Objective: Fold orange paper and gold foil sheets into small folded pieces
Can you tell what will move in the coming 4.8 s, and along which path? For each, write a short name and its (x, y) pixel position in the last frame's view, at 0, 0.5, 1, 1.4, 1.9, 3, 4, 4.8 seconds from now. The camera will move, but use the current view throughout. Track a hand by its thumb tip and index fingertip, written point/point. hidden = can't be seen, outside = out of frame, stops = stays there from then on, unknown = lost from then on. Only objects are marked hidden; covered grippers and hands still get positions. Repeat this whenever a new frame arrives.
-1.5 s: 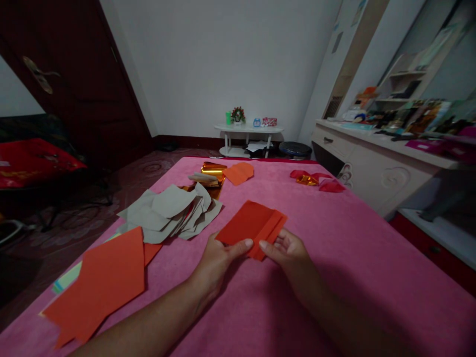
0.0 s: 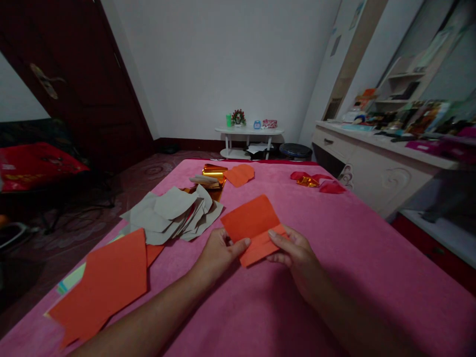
small creased orange paper sheet: (253, 229) (256, 227) (252, 231) (260, 266) (258, 259) (254, 249) (254, 253) (257, 247)
left hand: (256, 240)/(255, 240) (241, 227)/(242, 229) (244, 229)/(246, 222) (253, 240)/(256, 252) (253, 244)/(254, 236) (243, 226)/(250, 227) (249, 242)/(247, 239) (245, 233)/(241, 222)
right hand: (269, 231)/(263, 230) (269, 233)/(271, 238) (265, 234)/(259, 231) (262, 241)/(264, 237) (265, 234)/(268, 226) (261, 240)/(263, 242) (265, 238)/(264, 229) (274, 228)/(277, 220)

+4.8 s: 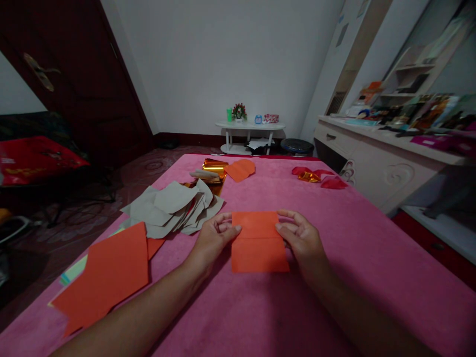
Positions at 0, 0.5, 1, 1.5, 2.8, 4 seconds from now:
left hand: (246, 227)/(242, 217) (245, 241)/(245, 214) (236, 251)/(256, 253) (251, 256)/(247, 255) (242, 245)/(238, 246) (232, 233)/(235, 239)
right hand: (275, 222)/(278, 215) (279, 235)/(271, 231) (288, 258)/(268, 254) (277, 243)/(286, 254) (274, 241)/(281, 245) (284, 231)/(276, 230)

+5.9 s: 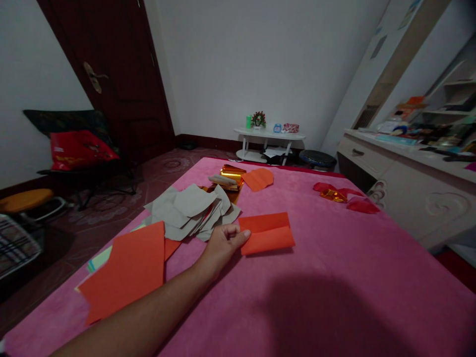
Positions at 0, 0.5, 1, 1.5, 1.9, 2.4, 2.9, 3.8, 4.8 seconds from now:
small creased orange paper sheet: (266, 233) (266, 234) (266, 235) (269, 242) (269, 243) (261, 239) (261, 239) (268, 254) (274, 248)
left hand: (252, 232)/(243, 245) (252, 231)/(244, 244) (253, 233)/(244, 246) (257, 237)/(248, 249) (251, 229)/(247, 247) (243, 226)/(241, 233) (243, 226)/(242, 233) (260, 244)/(252, 245) (249, 247)/(268, 245)

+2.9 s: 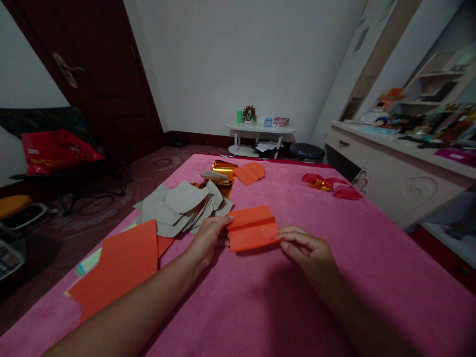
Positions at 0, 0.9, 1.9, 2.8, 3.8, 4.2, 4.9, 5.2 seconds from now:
small creased orange paper sheet: (253, 229) (260, 242) (266, 236) (266, 236) (266, 237) (266, 238) (260, 218) (266, 228)
left hand: (236, 218)/(235, 225) (252, 233)/(245, 235) (242, 238)/(260, 234) (259, 241)/(254, 259) (250, 239)/(255, 236) (256, 253)/(261, 246) (258, 224)/(258, 223) (263, 233)/(266, 232)
right hand: (282, 241)/(277, 241) (288, 232)/(283, 229) (283, 238)/(289, 252) (285, 246)/(297, 260) (286, 246)/(289, 249) (286, 244)/(285, 234) (294, 226)/(295, 227) (297, 220)/(293, 219)

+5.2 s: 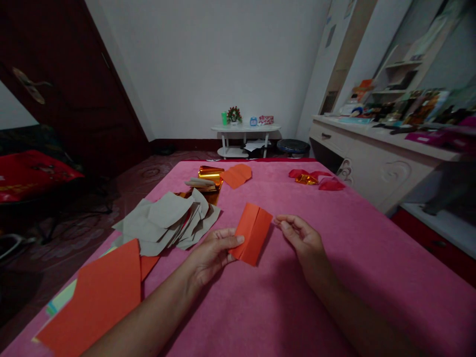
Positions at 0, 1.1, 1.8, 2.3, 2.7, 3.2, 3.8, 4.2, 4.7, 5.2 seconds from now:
small creased orange paper sheet: (251, 233) (262, 269) (255, 246) (254, 271) (246, 248) (244, 254) (252, 253) (255, 248) (250, 247) (248, 247)
left hand: (247, 239)/(252, 237) (255, 239)/(254, 255) (237, 222)/(237, 234) (262, 242)/(242, 251) (236, 236)/(219, 241) (246, 284)/(248, 283) (257, 283)/(258, 266) (253, 268)/(257, 275) (250, 269)/(256, 275) (249, 273)/(259, 266)
right hand: (281, 221)/(278, 220) (264, 241)/(264, 261) (264, 241)/(261, 243) (251, 262)/(256, 281) (265, 243)/(262, 255) (261, 264)/(257, 267) (285, 278)/(270, 264) (273, 268)/(270, 274) (270, 264)/(272, 271) (270, 262)/(269, 267)

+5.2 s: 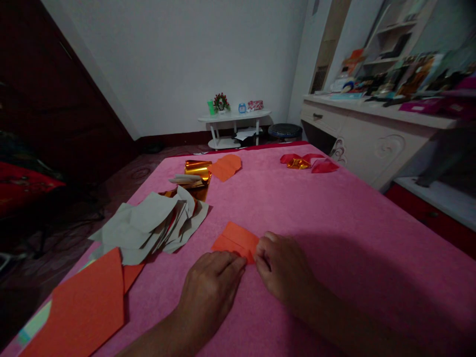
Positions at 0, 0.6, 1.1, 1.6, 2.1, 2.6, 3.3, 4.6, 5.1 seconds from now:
small creased orange paper sheet: (238, 243) (237, 243) (239, 243) (250, 240) (252, 244) (255, 240) stops
left hand: (240, 272)/(250, 262) (242, 275)/(253, 270) (246, 273)/(254, 267) (249, 263)/(250, 261) (250, 268)/(254, 267) (245, 255)/(253, 259) (245, 251)/(245, 256) (249, 250)/(249, 252) (251, 250)/(246, 247)
right hand: (263, 255)/(262, 261) (262, 256)/(263, 262) (271, 258)/(268, 252) (259, 242)/(255, 233) (280, 253)/(260, 238) (275, 264)/(260, 269) (271, 270)/(257, 274) (270, 272)/(256, 275) (269, 274)/(253, 271)

